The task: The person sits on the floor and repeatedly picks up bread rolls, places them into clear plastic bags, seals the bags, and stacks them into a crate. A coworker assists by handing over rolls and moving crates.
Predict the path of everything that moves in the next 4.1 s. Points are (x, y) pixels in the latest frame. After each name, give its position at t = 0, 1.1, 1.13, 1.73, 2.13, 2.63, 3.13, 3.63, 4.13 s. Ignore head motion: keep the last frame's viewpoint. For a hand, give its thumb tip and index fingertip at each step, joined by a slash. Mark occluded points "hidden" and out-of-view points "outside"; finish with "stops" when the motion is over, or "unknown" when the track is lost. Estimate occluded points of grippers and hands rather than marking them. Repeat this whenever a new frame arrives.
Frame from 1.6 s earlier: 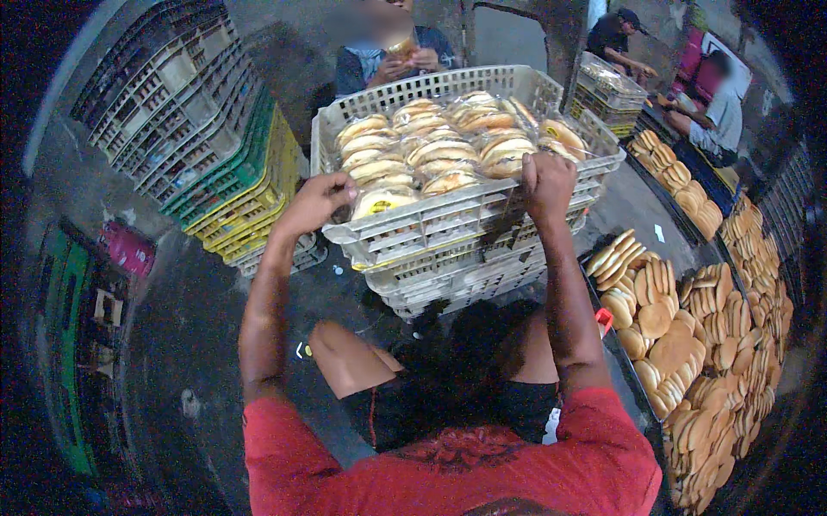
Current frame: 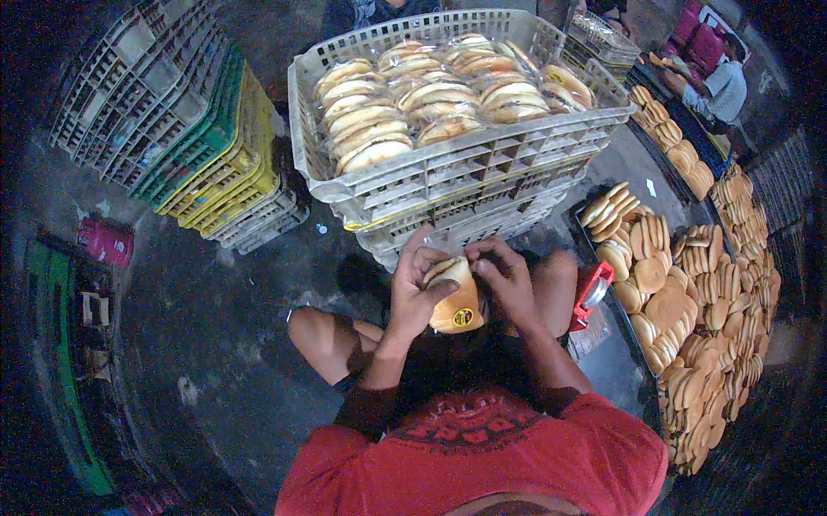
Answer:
bagged bread roll with yellow sticker: (454, 297) (478, 292) (481, 291) (515, 302) (512, 305) (506, 293) (517, 154) (364, 157) (376, 150)
bagged bread roll with yellow sticker: (376, 155) (376, 155) (376, 155) (376, 155) (376, 155) (376, 155) (376, 155) (364, 132) (408, 158)
left hand: (456, 279)/(441, 243) (478, 261)/(478, 260) (480, 263)/(481, 262) (517, 288)/(513, 274) (509, 292)/(505, 275) (510, 295)/(503, 267) (341, 135)/(333, 122) (340, 135)/(340, 131) (391, 232)/(381, 196)
right hand: (470, 269)/(467, 262) (492, 267)/(494, 265) (491, 267)/(495, 267) (579, 315)/(574, 319) (553, 317)/(555, 312) (517, 285)/(534, 267) (529, 182)/(538, 118) (381, 157)/(393, 157) (449, 152)/(432, 149)

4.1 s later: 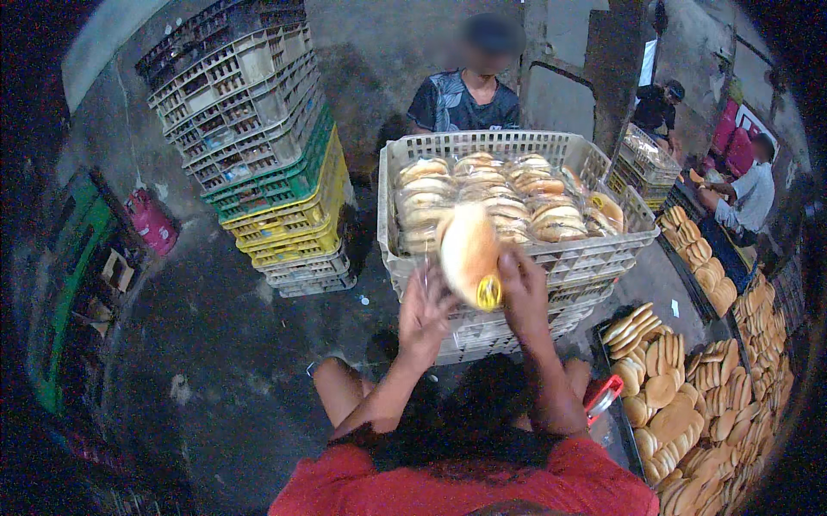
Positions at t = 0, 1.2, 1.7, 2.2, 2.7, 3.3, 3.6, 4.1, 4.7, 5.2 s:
bagged bread roll with yellow sticker: (470, 255) (479, 385) (483, 389) (494, 370) (520, 387) (523, 393) (518, 374) (553, 251) (426, 253) (436, 249)
bagged bread roll with yellow sticker: (421, 224) (421, 224) (421, 224) (421, 224) (421, 224) (421, 224) (421, 224) (441, 228) (437, 205) (475, 298)
left hand: (447, 308)/(444, 279) (468, 332)/(476, 332) (487, 346)/(484, 336) (499, 349)/(497, 349) (523, 370)/(522, 363) (523, 375)/(522, 357) (516, 367)/(512, 346) (429, 233)/(412, 224) (413, 164)/(421, 174) (480, 322)/(473, 282)
right hand: (502, 257)/(489, 253) (486, 352)/(483, 353) (498, 349)/(499, 338) (507, 349)/(510, 355) (588, 419)/(583, 420) (531, 391)/(539, 379) (516, 388)/(529, 364) (544, 282)/(574, 242) (437, 255)/(429, 235) (502, 278)/(493, 274)

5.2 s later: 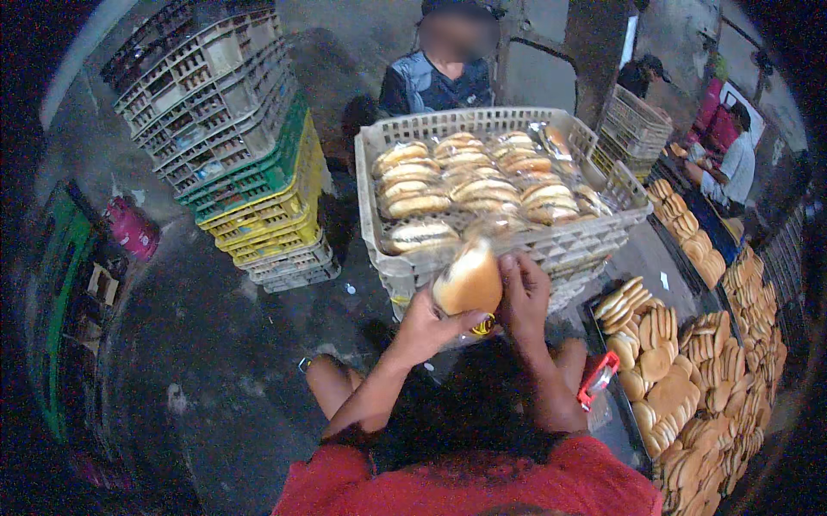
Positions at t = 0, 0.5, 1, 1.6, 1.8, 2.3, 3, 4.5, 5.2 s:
bagged bread roll with yellow sticker: (469, 286) (474, 352) (466, 353) (479, 364) (489, 362) (483, 334) (514, 363) (512, 327) (406, 206)
bagged bread roll with yellow sticker: (416, 204) (416, 204) (416, 204) (416, 204) (416, 204) (416, 204) (416, 204) (416, 204) (408, 175)
left hand: (478, 313)/(467, 271) (468, 322)/(469, 310) (463, 324)/(471, 325) (474, 317)/(482, 316) (483, 318)/(484, 310) (484, 320)/(472, 303) (512, 345)/(513, 323) (517, 335)/(503, 310) (403, 152)/(400, 151)
right hand: (497, 265)/(487, 261) (501, 295)/(494, 310) (482, 322)/(483, 321) (493, 324)/(493, 328) (495, 323)/(496, 329) (501, 320)/(501, 317) (602, 372)/(598, 377) (514, 360)/(545, 326) (414, 216)/(408, 187)

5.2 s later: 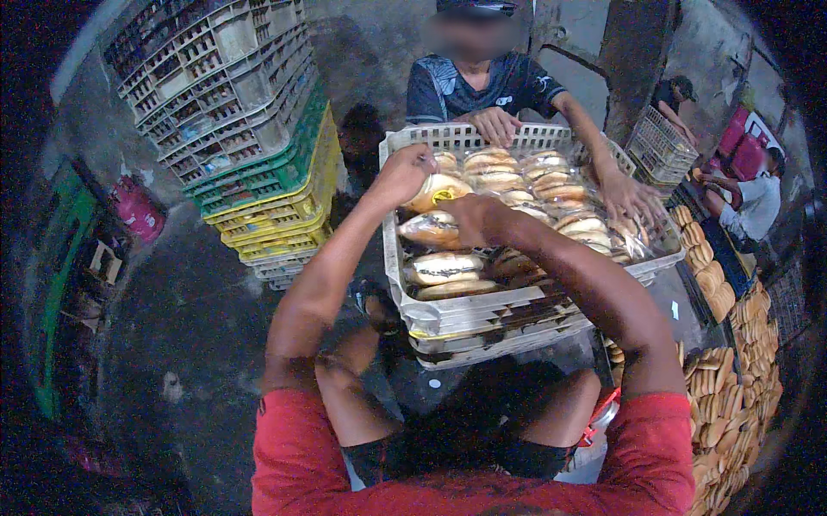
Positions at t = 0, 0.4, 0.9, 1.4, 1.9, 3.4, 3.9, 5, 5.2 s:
bagged bread roll with yellow sticker: (433, 230) (431, 243) (444, 245) (461, 247) stops
bagged bread roll with yellow sticker: (437, 192) (414, 147) (450, 240) (533, 383) (509, 397) (540, 414) (548, 413) (518, 183) (453, 191)
left hand: (434, 166)/(429, 163) (346, 134)/(352, 132) (349, 294)/(357, 272) (505, 391)/(512, 344) (515, 380)/(511, 356) (546, 398)/(548, 382) (549, 401)/(552, 388) (462, 253)/(460, 231) (457, 258)/(439, 244)
right hand: (441, 241)/(436, 207) (445, 249)/(435, 235) (506, 265)/(474, 237) (555, 348)/(541, 354) (528, 377)/(524, 368) (580, 431)/(578, 435) (577, 433)/(577, 433) (523, 228)/(533, 161) (466, 201)/(459, 160)

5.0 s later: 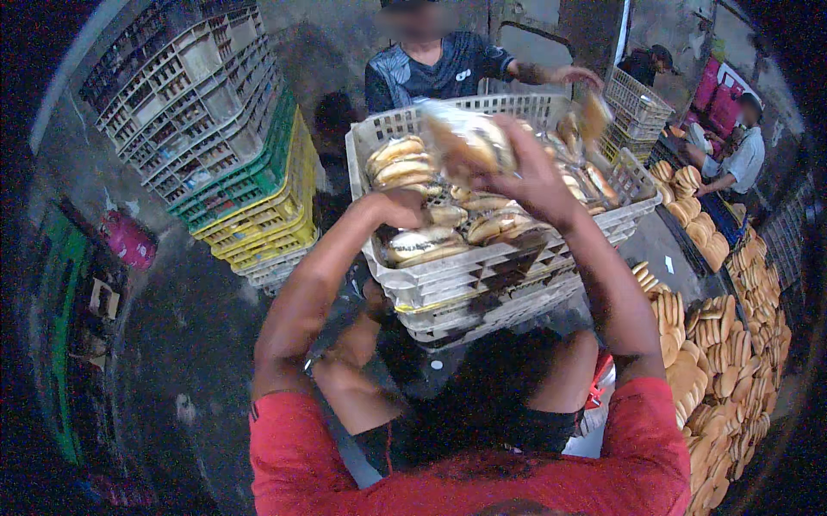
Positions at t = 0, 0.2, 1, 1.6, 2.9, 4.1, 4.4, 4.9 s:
bagged bread roll with yellow sticker: (470, 144) (416, 166) (418, 201) stops
bagged bread roll with yellow sticker: (411, 184) (410, 180) (408, 157) (512, 335) (505, 376) (538, 360) stops
left hand: (436, 224)/(433, 206) (432, 230)/(416, 221) (390, 129)/(389, 129) (450, 339)/(466, 287) (501, 331)/(496, 330) (534, 350)/(532, 334) (534, 353)/(536, 337) (528, 350)/(525, 331)
right hand: (484, 187)/(483, 122) (431, 173)/(419, 137) (430, 182)/(438, 176) (531, 289)/(519, 301) (513, 329)/(515, 322) (588, 403)/(585, 404) (578, 392)/(578, 391) (532, 369)/(541, 351)

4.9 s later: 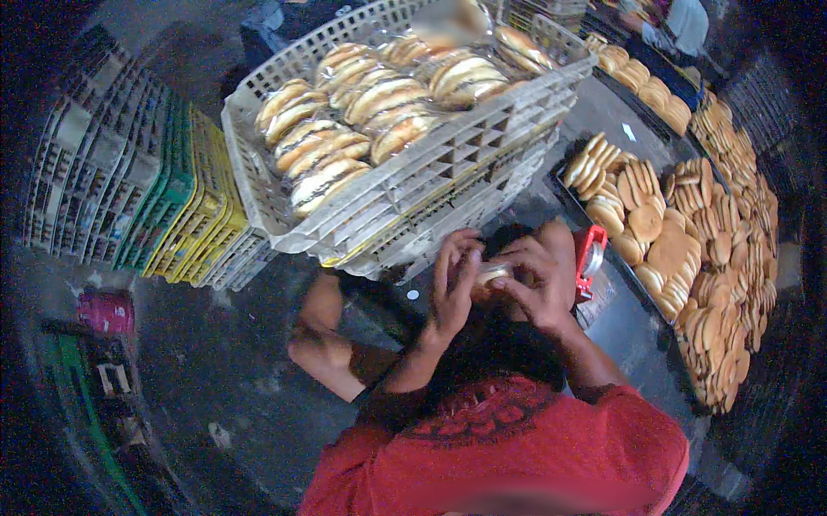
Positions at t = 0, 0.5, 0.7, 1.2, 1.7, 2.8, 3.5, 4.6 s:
bagged bread roll with yellow sticker: (488, 279) (323, 63) (255, 68) (296, 130) stops
bagged bread roll with yellow sticker: (296, 117) (296, 117) (296, 117) (286, 104) (360, 180) (450, 297) (440, 286) (462, 302)
left hand: (481, 265)/(473, 243) (309, 128)/(309, 108) (319, 148)/(313, 142) (263, 89)/(261, 90) (382, 194)/(336, 158) (422, 259)/(406, 231) (399, 254)/(417, 249) (436, 250)/(437, 243)
right hand: (492, 286)/(496, 263) (369, 120)/(381, 37) (301, 84)/(281, 48) (313, 112)/(310, 109) (380, 136)/(380, 140) (438, 252)/(434, 246) (456, 235)/(463, 250) (454, 254)/(459, 263)

